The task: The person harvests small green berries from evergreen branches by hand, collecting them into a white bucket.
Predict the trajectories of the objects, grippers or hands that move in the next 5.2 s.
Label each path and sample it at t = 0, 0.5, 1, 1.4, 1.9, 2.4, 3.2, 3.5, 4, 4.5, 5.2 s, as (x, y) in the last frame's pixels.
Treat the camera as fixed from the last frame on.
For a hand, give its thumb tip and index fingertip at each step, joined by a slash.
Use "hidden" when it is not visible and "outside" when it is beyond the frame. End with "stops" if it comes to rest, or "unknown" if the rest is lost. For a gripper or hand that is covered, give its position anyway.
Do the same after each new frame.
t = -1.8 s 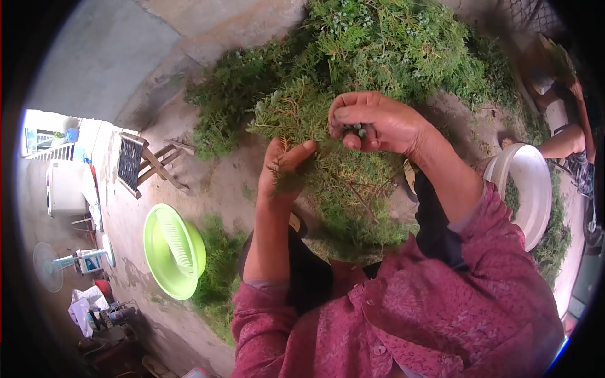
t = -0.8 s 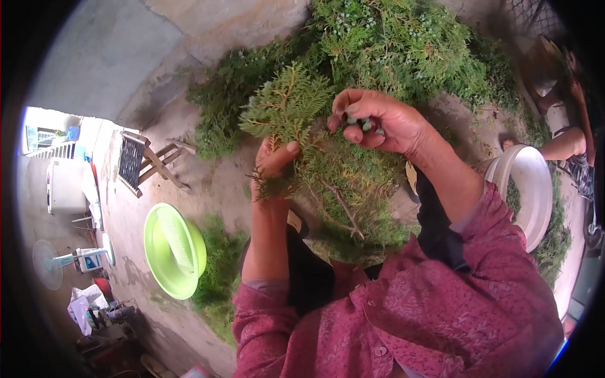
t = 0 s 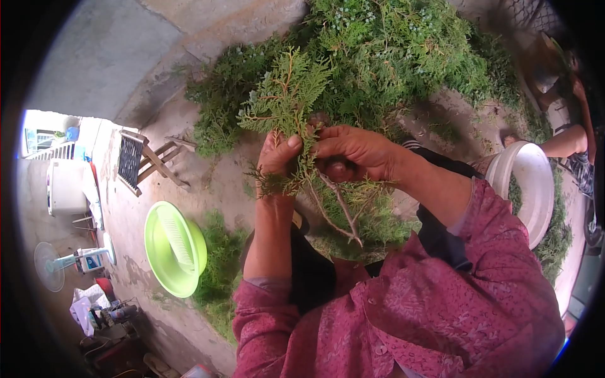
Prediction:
evergreen branch: (288, 112) (251, 108) (251, 107) (280, 116) (293, 113) (292, 115) (309, 110) (305, 107) (317, 110) (319, 128) (305, 133)
handful of green berries: (342, 163) (351, 147) (360, 132) hidden hidden hidden hidden hidden (379, 76) (380, 112) (389, 87)
left hand: (294, 140)/(297, 113) (271, 137)/(270, 118) (271, 127)/(269, 118) (302, 128)/(297, 119) (306, 136)/(311, 116) (313, 134)/(309, 123) (334, 144)/(329, 128) (328, 140)/(325, 127) (316, 139)/(318, 140) (331, 144)/(334, 131) (302, 142)/(294, 123)
right hand: (313, 150)/(318, 154) (384, 57)/(375, 66) (340, 113)/(339, 132) (332, 166)/(346, 166) (325, 179)/(343, 184) (334, 163)/(341, 163) (326, 142)/(332, 131) (330, 114)/(336, 121) (373, 51)/(365, 60) (349, 99)/(343, 91) (367, 77)/(360, 75)

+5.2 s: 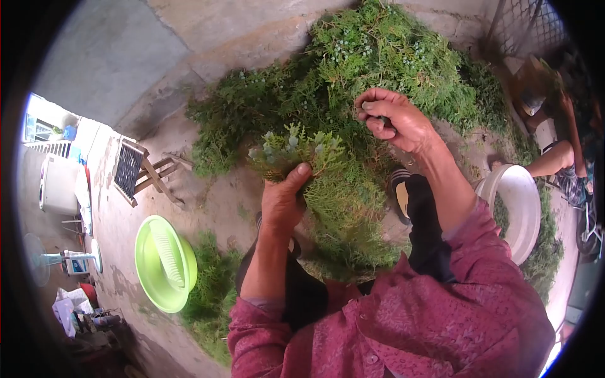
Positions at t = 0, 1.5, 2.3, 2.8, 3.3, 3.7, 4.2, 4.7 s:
evergreen branch: (307, 159) (302, 158) (305, 157) (317, 160) (334, 159) (337, 159) (321, 156) (341, 154)
left hand: (305, 167)/(298, 150) (300, 157)/(314, 155) (316, 162)/(314, 155) (318, 161)/(318, 155) (326, 158)/(323, 151) (335, 166)/(329, 157) (321, 161)/(315, 151) (337, 158)/(333, 147)
right hand: (363, 111)/(358, 109) (333, 149)/(327, 147) (332, 143)/(337, 145) (376, 111)/(377, 110) (514, 201)/(519, 194) (426, 147)/(427, 132) (353, 121)/(353, 117) (362, 129)/(351, 124)

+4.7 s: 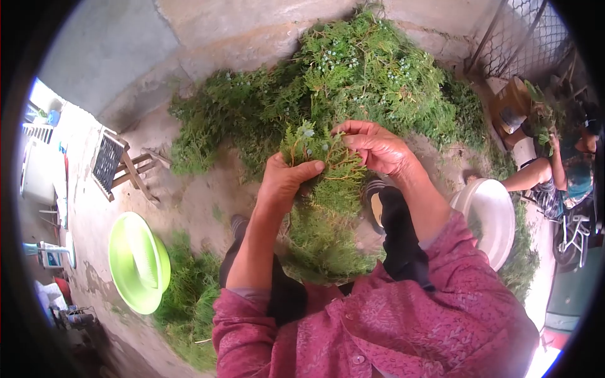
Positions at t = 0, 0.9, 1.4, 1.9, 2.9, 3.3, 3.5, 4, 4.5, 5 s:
evergreen branch: (324, 161) (322, 161) (316, 160) (319, 170) (321, 170) (324, 176) (326, 176) (278, 174) stops
handful of green berries: hidden hidden hidden hidden (350, 133) (339, 145) (339, 146) (341, 149) (328, 139) (340, 150)
left hand: (320, 165)/(317, 153) (318, 162)/(316, 154) (313, 158)/(310, 150) (318, 173)/(314, 165) (308, 166)/(312, 166) (314, 170)/(317, 169) (312, 167)/(317, 166) (281, 168)/(296, 175) (286, 167)/(306, 175) (285, 169)/(303, 176)
right hand: (346, 138)/(335, 132) (333, 142)/(323, 133) (337, 143)/(332, 133) (332, 143)/(326, 139) (352, 113)/(348, 121) (325, 153)/(320, 142) (324, 148)/(323, 144) (332, 135)/(325, 128) (312, 147)/(307, 136) (327, 131)/(321, 128)

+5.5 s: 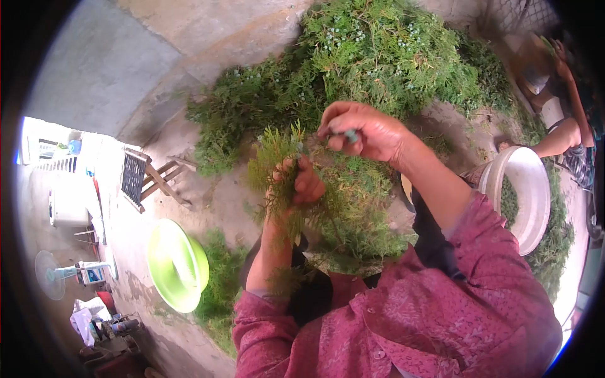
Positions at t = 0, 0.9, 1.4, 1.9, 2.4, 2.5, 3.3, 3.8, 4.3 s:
evergreen branch: (278, 168) (286, 171) (277, 172) (286, 174) (320, 186) (329, 187) (340, 196) (338, 200) (344, 205)
handful of green berries: (349, 136) (317, 147) (321, 147) (325, 146) hidden hidden hidden hidden hidden
left hand: (277, 168)/(305, 163) (283, 171)/(306, 180) (280, 172)/(303, 172) (288, 170)/(309, 177) (311, 176)/(314, 178) (318, 178)/(322, 180) (328, 187)/(332, 187) (328, 193)/(328, 191) (330, 199)/(332, 196)
right hand: (331, 116)/(328, 114) (301, 170)/(303, 153) (326, 163)/(319, 160) (312, 162)/(311, 159) (516, 141)/(518, 131) (524, 171)/(528, 160) (346, 170)/(342, 165) (339, 195)/(332, 168) (368, 179)/(368, 170)

